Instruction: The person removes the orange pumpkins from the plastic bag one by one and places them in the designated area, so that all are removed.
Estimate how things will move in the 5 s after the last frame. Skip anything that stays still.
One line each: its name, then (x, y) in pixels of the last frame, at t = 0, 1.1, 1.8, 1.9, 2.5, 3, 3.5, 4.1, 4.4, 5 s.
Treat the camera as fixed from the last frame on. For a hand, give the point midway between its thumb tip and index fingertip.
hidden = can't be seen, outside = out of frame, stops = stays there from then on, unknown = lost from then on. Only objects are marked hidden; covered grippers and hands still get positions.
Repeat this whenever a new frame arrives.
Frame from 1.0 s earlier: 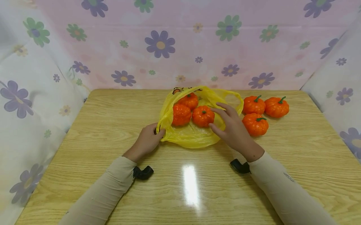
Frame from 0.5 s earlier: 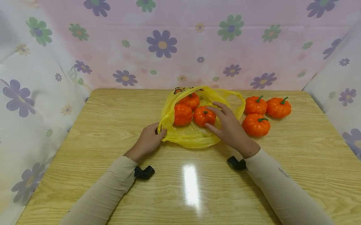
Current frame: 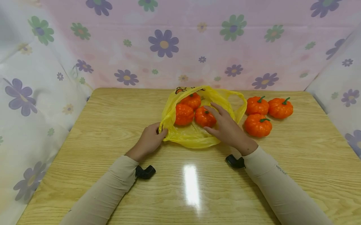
small orange pumpkin: (205, 117) (206, 118) (208, 115) (209, 115) (215, 114) (223, 114) (235, 111) (261, 109) (275, 109) (285, 116)
right hand: (208, 119) (208, 121) (212, 118) (213, 117) (220, 118) (228, 118) (242, 116) (266, 114) (280, 111) (291, 117)

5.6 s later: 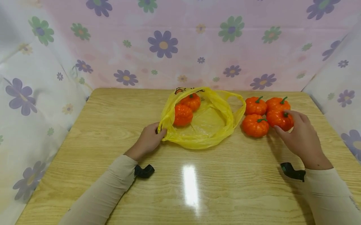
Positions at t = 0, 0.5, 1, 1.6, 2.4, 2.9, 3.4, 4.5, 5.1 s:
right hand: (285, 119) (280, 122) (278, 122) (278, 117) (231, 114) (215, 113) (204, 112) (189, 112) (188, 113)

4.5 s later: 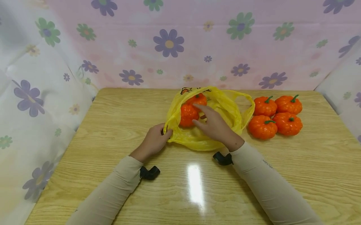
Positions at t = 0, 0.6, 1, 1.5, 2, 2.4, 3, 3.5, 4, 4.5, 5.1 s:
small orange pumpkin: (189, 116) (188, 117) (187, 116) (189, 114) (193, 116) (203, 117) (213, 123) (228, 133) (244, 140) (250, 144) (251, 144)
right hand: (196, 113) (194, 114) (194, 115) (195, 115) (200, 119) (211, 121) (223, 128) (238, 139) (254, 148) (260, 151) (258, 150)

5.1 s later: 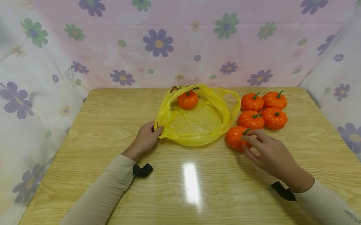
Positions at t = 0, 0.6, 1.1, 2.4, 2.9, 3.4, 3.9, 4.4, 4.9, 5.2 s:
small orange pumpkin: (188, 100) (188, 100) (188, 100) (188, 100) (174, 102) (174, 103) (174, 103) (173, 103) (172, 105) (174, 107)
yellow plastic bag: (194, 117) (188, 119) (186, 121) stops
left hand: (166, 128) (159, 131) (155, 132) stops
right hand: (245, 144) (209, 132) (191, 116) (185, 101) (185, 101) (186, 101) (185, 103) (185, 103) (184, 104) (183, 106)

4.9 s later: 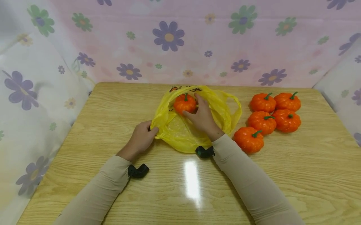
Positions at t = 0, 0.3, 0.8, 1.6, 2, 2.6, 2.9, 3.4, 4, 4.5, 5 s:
small orange pumpkin: (185, 104) (185, 106) (185, 107) (185, 110) (184, 111) (184, 117) (187, 121) (193, 123) (198, 129) (205, 133) (224, 137)
right hand: (192, 102) (190, 104) (190, 105) (187, 107) (185, 109) (186, 115) (187, 117) (192, 121) (196, 129) (206, 132) (227, 137)

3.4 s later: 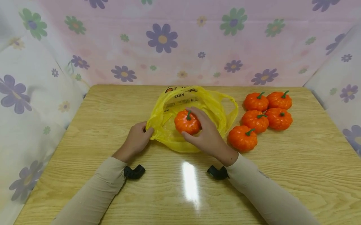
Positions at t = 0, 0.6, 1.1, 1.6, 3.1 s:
small orange pumpkin: (188, 122) (192, 129) (200, 132) (218, 135) (275, 140)
right hand: (187, 121) (191, 129) (200, 131) (221, 136) (279, 137)

